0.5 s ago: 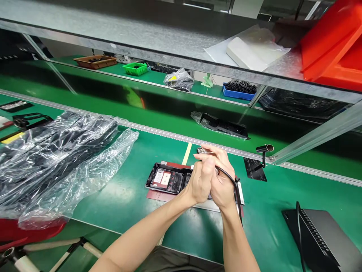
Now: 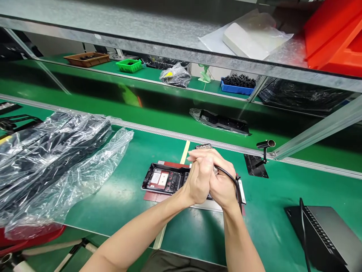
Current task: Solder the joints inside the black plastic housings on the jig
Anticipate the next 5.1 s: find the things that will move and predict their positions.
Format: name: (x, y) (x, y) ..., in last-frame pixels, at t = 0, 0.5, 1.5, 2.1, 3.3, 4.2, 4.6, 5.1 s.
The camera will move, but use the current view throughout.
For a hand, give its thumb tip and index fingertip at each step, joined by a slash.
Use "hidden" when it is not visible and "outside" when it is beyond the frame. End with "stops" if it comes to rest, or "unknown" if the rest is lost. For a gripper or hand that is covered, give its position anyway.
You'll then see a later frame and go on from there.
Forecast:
right hand: (201, 160)/(190, 156) (201, 160)/(192, 162) (203, 160)/(194, 159) (203, 160)/(195, 159) (201, 161)/(194, 162) stops

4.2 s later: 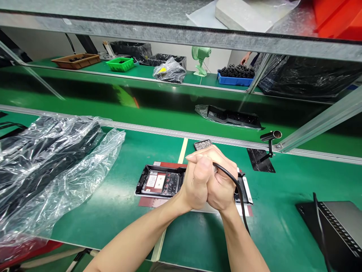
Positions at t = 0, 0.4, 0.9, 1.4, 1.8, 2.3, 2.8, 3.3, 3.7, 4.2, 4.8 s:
soldering iron with yellow handle and black cord: (214, 169) (213, 168) (214, 169) (213, 169) (213, 169) (213, 170) (213, 170) (212, 170) (212, 170) (215, 173) (199, 178)
left hand: (212, 160)/(229, 176) (211, 160)/(226, 176) (211, 160)/(225, 177) (209, 161)/(221, 174) (211, 160)/(222, 177) (211, 160)/(223, 180) (208, 162)/(216, 178) (210, 161)/(225, 179) (208, 161)/(223, 177) (216, 162)/(236, 180) (188, 159)/(192, 168)
right hand: (197, 159)/(188, 163) (196, 159)/(189, 164) (197, 159)/(188, 163) (196, 159)/(188, 164) (197, 160)/(187, 164) (197, 160)/(189, 165) (197, 161)/(189, 165) (196, 162)/(188, 165) (195, 162)/(188, 165) (198, 163)/(189, 164) (214, 158)/(196, 170)

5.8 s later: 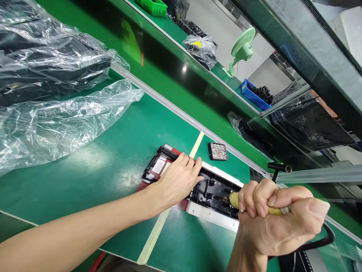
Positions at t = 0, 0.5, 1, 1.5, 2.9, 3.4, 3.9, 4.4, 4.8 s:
right hand: (296, 196)/(280, 207) (302, 201)/(282, 211) (314, 205)/(279, 209) (317, 208)/(279, 209) (309, 204)/(276, 209) (316, 208)/(276, 210) (325, 216)/(273, 209) (319, 212)/(275, 211) (331, 217)/(276, 211)

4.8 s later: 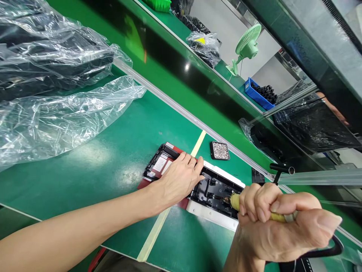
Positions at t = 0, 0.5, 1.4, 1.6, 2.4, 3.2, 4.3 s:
right hand: (341, 224)/(282, 215) (338, 218)/(284, 214) (329, 215)/(286, 215) (319, 209)/(284, 215) (328, 220)/(283, 218) (329, 221)/(283, 219) (322, 217)/(281, 217)

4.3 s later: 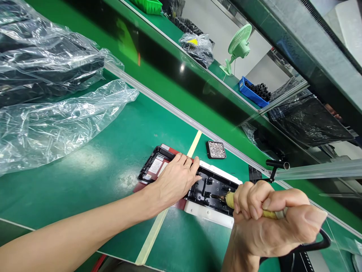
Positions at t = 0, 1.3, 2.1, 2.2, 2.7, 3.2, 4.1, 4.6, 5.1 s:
soldering iron with yellow handle and black cord: (247, 206) (247, 206) (247, 205) (248, 205) (248, 205) (251, 206) (253, 206) (256, 208) (265, 193)
right hand: (309, 209)/(271, 211) (313, 209)/(271, 212) (309, 206)/(272, 212) (312, 207)/(273, 212) (310, 205)/(274, 211) (302, 198)/(274, 212) (310, 198)/(275, 210) (300, 196)/(281, 216) (326, 183)/(299, 197)

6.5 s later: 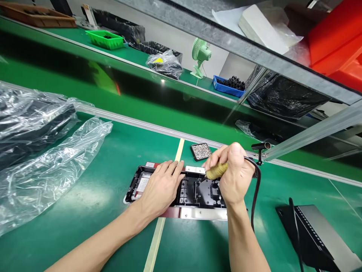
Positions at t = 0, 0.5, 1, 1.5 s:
soldering iron with yellow handle and black cord: (219, 171) (225, 166) (233, 163) (228, 165)
left hand: (183, 175)/(184, 163) (231, 144)/(235, 160) (243, 138)/(244, 160) (220, 146)/(231, 158)
right hand: (235, 145)/(222, 164) (230, 147)/(211, 138) (227, 145)/(215, 130) (227, 147)/(208, 141)

